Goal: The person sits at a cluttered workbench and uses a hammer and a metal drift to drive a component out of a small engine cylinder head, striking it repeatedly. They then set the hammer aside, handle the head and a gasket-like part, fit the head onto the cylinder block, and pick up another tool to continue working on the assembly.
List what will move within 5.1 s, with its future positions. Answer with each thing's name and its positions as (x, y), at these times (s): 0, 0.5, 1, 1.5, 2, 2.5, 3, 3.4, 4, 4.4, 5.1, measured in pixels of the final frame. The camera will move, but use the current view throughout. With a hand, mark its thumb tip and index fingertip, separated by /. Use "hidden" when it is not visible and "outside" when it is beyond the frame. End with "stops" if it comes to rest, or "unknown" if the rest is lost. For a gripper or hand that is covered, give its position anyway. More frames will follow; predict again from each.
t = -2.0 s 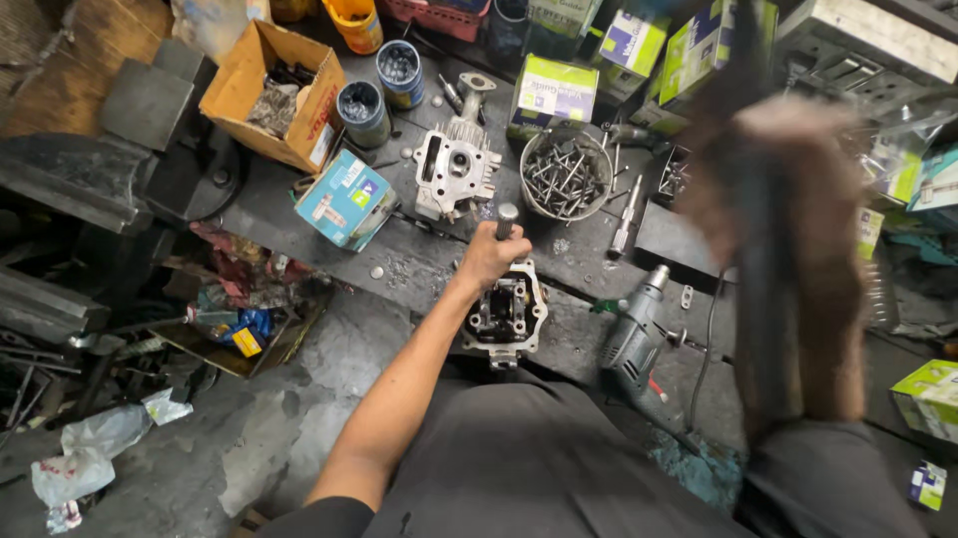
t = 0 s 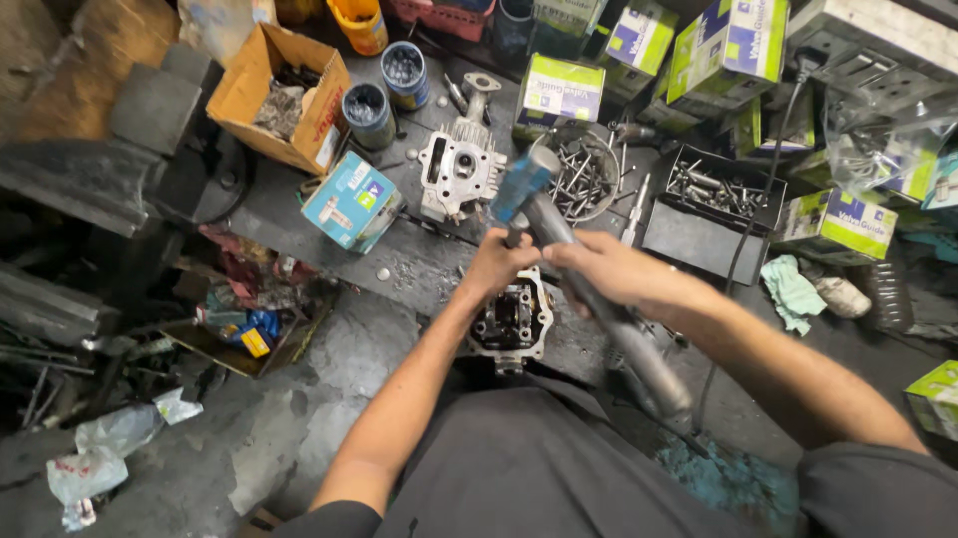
blue-headed hammer: (587, 276) (806, 100) (623, 287) (628, 375) (658, 336) (611, 325) (786, 104) (659, 200) (618, 269) (658, 216) (790, 43)
steel drift punch: (512, 239) (513, 237) (514, 238) (383, 261) (505, 241) (504, 250) (511, 245) stops
left hand: (534, 251)/(516, 264) (533, 254)/(512, 265) (538, 249)/(514, 261) (409, 246)/(392, 267) (534, 235)/(514, 255) (537, 252)/(507, 269) stops
right hand: (562, 238)/(565, 247) (927, 91)/(786, 75) (603, 262)/(600, 281) (615, 357)/(608, 365) (638, 338)/(637, 327) (603, 298)/(593, 294) (747, 126)/(737, 112) (634, 165)/(635, 191) (556, 206)/(560, 236) (873, 47)/(804, 63) (847, 69)/(794, 68)

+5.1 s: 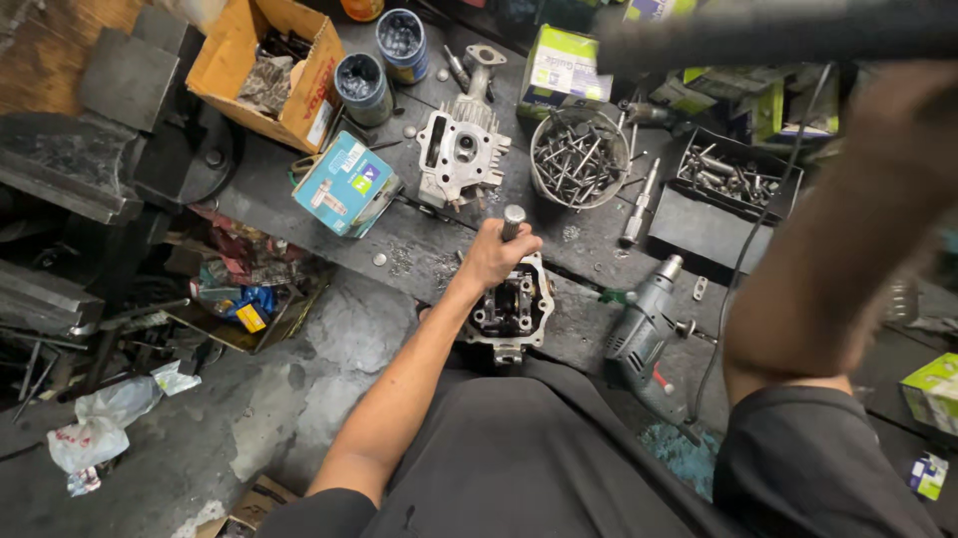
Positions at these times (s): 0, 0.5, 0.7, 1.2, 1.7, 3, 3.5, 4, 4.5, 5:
blue-headed hammer: (838, 30) (625, 262) (874, 66) (649, 254) (617, 284) (626, 334) (773, 239) (609, 281) outside (686, 219)
right hand: (903, 63)/(840, 59) (602, 215)/(609, 248) (849, 111)/(828, 93) (632, 212)/(633, 251) (581, 207)/(580, 222) (603, 319)/(608, 309) (733, 261)/(716, 231) (551, 209)/(551, 235) outside/(876, 22) (683, 156)/(666, 183)

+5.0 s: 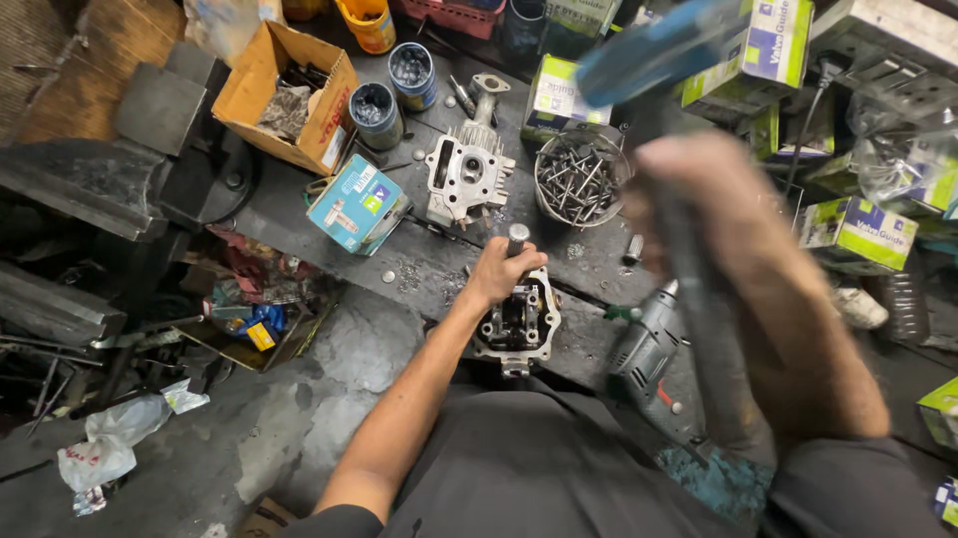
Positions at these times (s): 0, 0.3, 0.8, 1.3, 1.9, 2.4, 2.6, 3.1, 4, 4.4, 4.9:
blue-headed hammer: (681, 232) (830, 74) (716, 227) (591, 293) (642, 352) (623, 382) (627, 373) (613, 352) (810, 135) (607, 284) (909, 49)
steel drift punch: (515, 245) (517, 243) (518, 240) (519, 245) (389, 259) (451, 242) (508, 230) (514, 240) (517, 239) (520, 244) (518, 234)
left hand: (543, 254)/(518, 272) (542, 254)/(519, 271) (543, 253)/(524, 267) (543, 258)/(529, 272) (424, 245)/(406, 272) (472, 244)/(469, 252) (518, 235)/(526, 229) (540, 235)/(520, 260) (540, 242)/(523, 267) (543, 242)/(534, 260) (542, 241)/(523, 265)
right hand: (675, 173)/(660, 199) (843, 90)/(790, 79) (695, 172)/(683, 219) (549, 237)/(550, 242) (617, 311)/(617, 323) (605, 349)/(600, 354) (607, 340)/(603, 344) (590, 325)/(588, 329) (889, 175)/(811, 146) (551, 228)/(548, 256) outside/(825, 13)

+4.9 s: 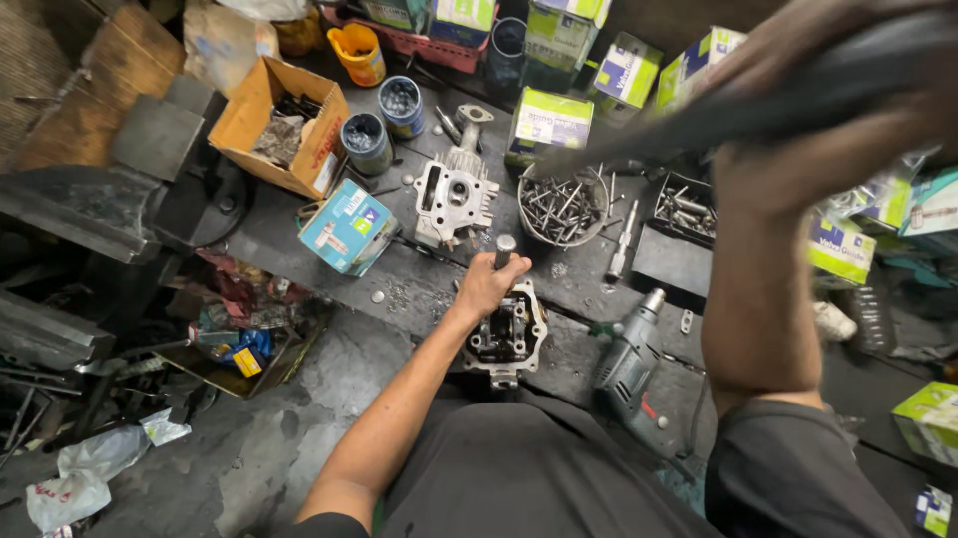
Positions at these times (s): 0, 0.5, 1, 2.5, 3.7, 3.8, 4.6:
blue-headed hammer: (823, 87) (688, 228) (578, 303) (617, 407) (588, 298) (602, 297) (577, 326)
steel drift punch: (503, 254) (504, 255) (503, 259) (498, 245) (504, 257) (502, 256) (461, 254)
left hand: (526, 260)/(508, 284) (529, 261)/(511, 283) (529, 261)/(513, 284) (525, 254)/(511, 269) (527, 261)/(511, 281) (530, 259)/(509, 280) (451, 283)/(468, 256)
right hand: (893, 77)/(754, 57) (651, 196)/(643, 209) (541, 257)/(540, 270) (588, 377)/(592, 379) (534, 245)/(540, 266) (537, 240)/(543, 266) (562, 317)/(588, 293)

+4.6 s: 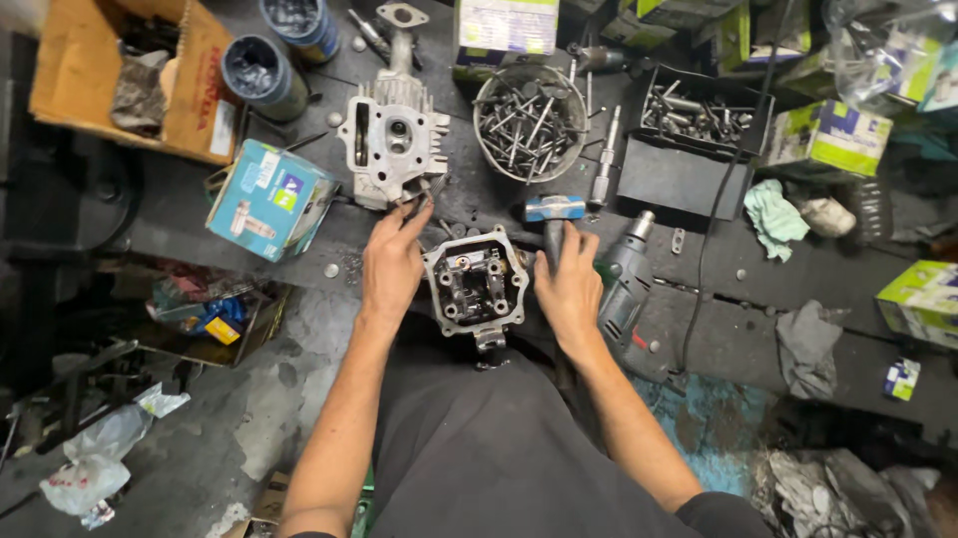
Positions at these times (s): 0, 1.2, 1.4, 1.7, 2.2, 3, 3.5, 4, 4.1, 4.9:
cylinder head with dark oily interior: (476, 284) (478, 282) (476, 282) (475, 284) (471, 283) (468, 283) (483, 284) (516, 324) (537, 337) (472, 308)
thin engine valve: hidden (537, 265) (540, 258) (480, 246) (475, 253) (531, 266) (575, 277) (532, 310) (544, 320) (510, 312)
left hand: (411, 236)/(424, 203) (481, 318)/(435, 246) (482, 320)/(440, 249) (482, 324)/(444, 255) (484, 323)/(444, 258) (472, 313)/(429, 246) (455, 219)/(456, 219) (465, 268)/(452, 255) (465, 293)/(452, 281) (439, 375)/(454, 368)
right hand: (541, 255)/(568, 224) (544, 286)/(543, 216) (541, 288)/(545, 207) (501, 243)/(510, 225) (482, 247)/(490, 236) (452, 253)/(467, 241) (598, 246)/(569, 236) (532, 327)/(516, 312) (550, 343)/(529, 317) (550, 303)/(539, 290)

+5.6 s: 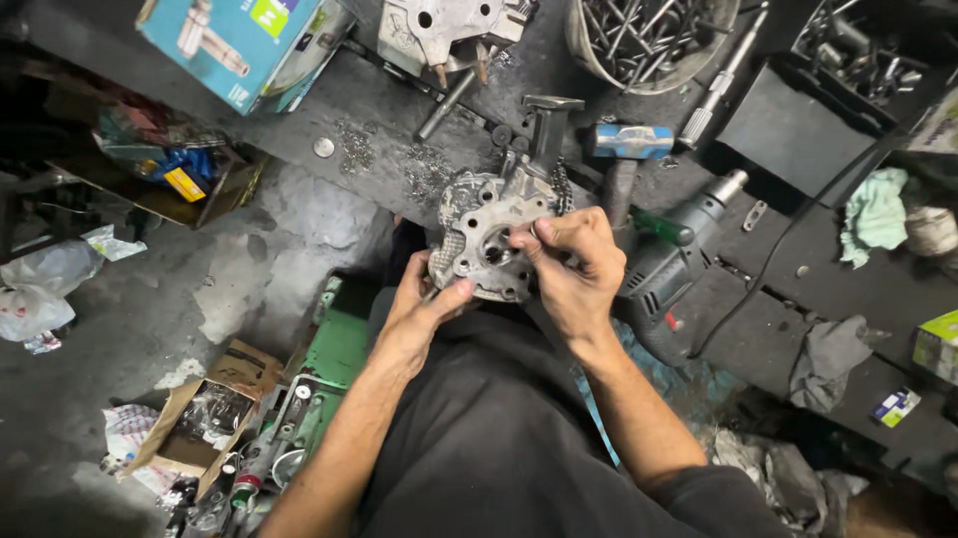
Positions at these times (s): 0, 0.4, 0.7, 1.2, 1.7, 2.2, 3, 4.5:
left hand: (467, 284)/(452, 257) (464, 290)/(452, 262) (463, 274)/(453, 244) (464, 265)/(451, 234) (465, 262)/(452, 234) (463, 260)/(452, 230) (463, 254)/(452, 223) (457, 250)/(445, 218)
right hand: (519, 238)/(539, 238) (501, 254)/(514, 247) (502, 278)/(503, 242) (501, 278)/(500, 243) (501, 280)/(500, 240) (503, 284)/(501, 236) (504, 256)/(501, 236) (497, 276)/(500, 229)

